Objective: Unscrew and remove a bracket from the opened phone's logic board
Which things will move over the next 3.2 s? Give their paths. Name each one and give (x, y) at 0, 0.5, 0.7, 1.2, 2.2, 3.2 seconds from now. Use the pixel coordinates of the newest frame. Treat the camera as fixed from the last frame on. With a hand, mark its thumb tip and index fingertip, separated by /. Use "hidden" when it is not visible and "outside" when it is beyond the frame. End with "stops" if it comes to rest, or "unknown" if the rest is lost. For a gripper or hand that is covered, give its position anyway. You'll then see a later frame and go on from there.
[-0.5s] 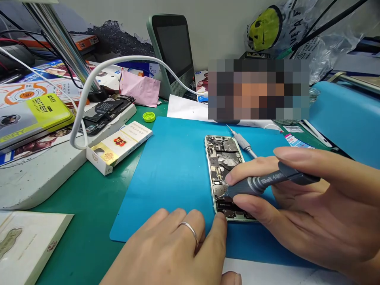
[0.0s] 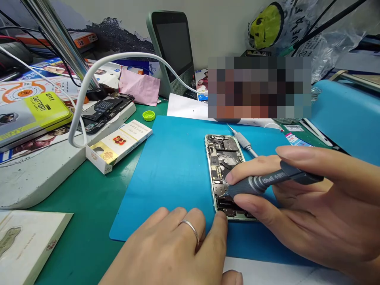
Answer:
dark gray precision screwdriver: (265, 181) (295, 177) (307, 172) hidden hidden hidden

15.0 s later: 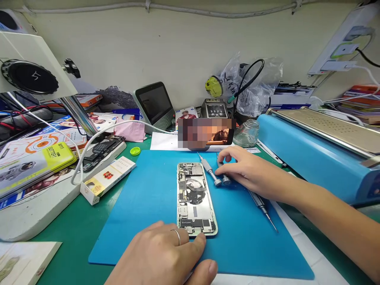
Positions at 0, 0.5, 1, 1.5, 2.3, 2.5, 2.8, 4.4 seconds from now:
dark gray precision screwdriver: (223, 174) (219, 170) (215, 166) (211, 165) (210, 165) (210, 165) (213, 170) (232, 153)
left hand: (200, 255)/(202, 253) (203, 256)/(205, 248) (203, 255)/(205, 252) (206, 258)/(205, 250) (203, 256)/(203, 255) (203, 256)/(204, 249) (204, 255)/(204, 252) (196, 271)/(199, 234)
right hand: (224, 169)/(215, 176) (217, 182)/(207, 175) (215, 183)/(208, 184) (214, 184)/(207, 186) (214, 184)/(209, 186) (214, 186)/(207, 185) (215, 189)/(211, 183) (223, 159)/(236, 141)

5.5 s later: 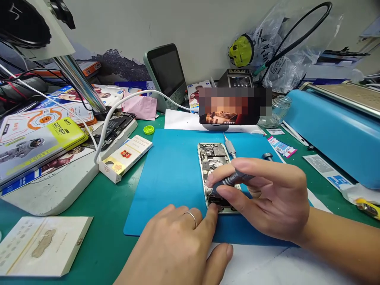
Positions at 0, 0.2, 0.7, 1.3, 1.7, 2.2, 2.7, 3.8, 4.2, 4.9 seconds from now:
dark gray precision screwdriver: (230, 180) (231, 179) (225, 183) (223, 184) (223, 184) (224, 180) (227, 177) (246, 174) (245, 181) (234, 170)
left hand: (220, 240)/(213, 220) (221, 241)/(218, 214) (216, 236)/(210, 232) (216, 235)/(211, 236) (217, 237)/(212, 238) (220, 234)/(216, 229) (220, 238)/(217, 217) (214, 227)/(215, 190) (195, 201)/(183, 168) (204, 216)/(209, 184)
right hand: (220, 190)/(230, 164) (218, 188)/(227, 160) (221, 195)/(228, 168) (221, 194)/(224, 169) (221, 191)/(220, 166) (224, 188)/(221, 165) (219, 183)/(221, 156) (231, 182)/(271, 147) (232, 184)/(254, 159) (220, 178)/(229, 152)

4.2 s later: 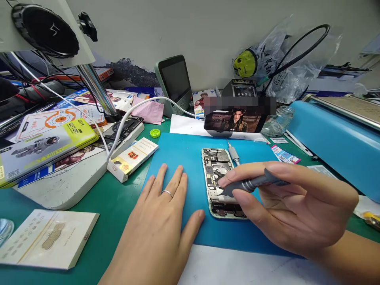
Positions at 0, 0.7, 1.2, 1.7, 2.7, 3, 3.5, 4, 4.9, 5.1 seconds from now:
dark gray precision screwdriver: (249, 184) (238, 174) (240, 176) (242, 174) (242, 169) (238, 168) (237, 169) (237, 179) (237, 174) (237, 175)
small metal bracket: hidden (216, 189) (216, 189) (218, 190) hidden hidden hidden hidden (184, 175) (184, 176)
left hand: (199, 204)/(187, 172) (208, 220)/(213, 188) (212, 217)/(218, 198) (212, 222)/(225, 203) (184, 214)/(192, 189) (192, 212)/(197, 190) (195, 207)/(196, 182) (189, 205)/(191, 180) (178, 195)/(184, 176) (178, 194)/(185, 177)
right hand: (236, 188)/(258, 162) (224, 183)/(235, 157) (225, 184)/(238, 159) (228, 184)/(243, 156) (229, 176)/(244, 152) (226, 174)/(237, 153) (226, 176)/(237, 153) (226, 184)/(233, 162) (225, 182)/(234, 158) (226, 181)/(235, 158)

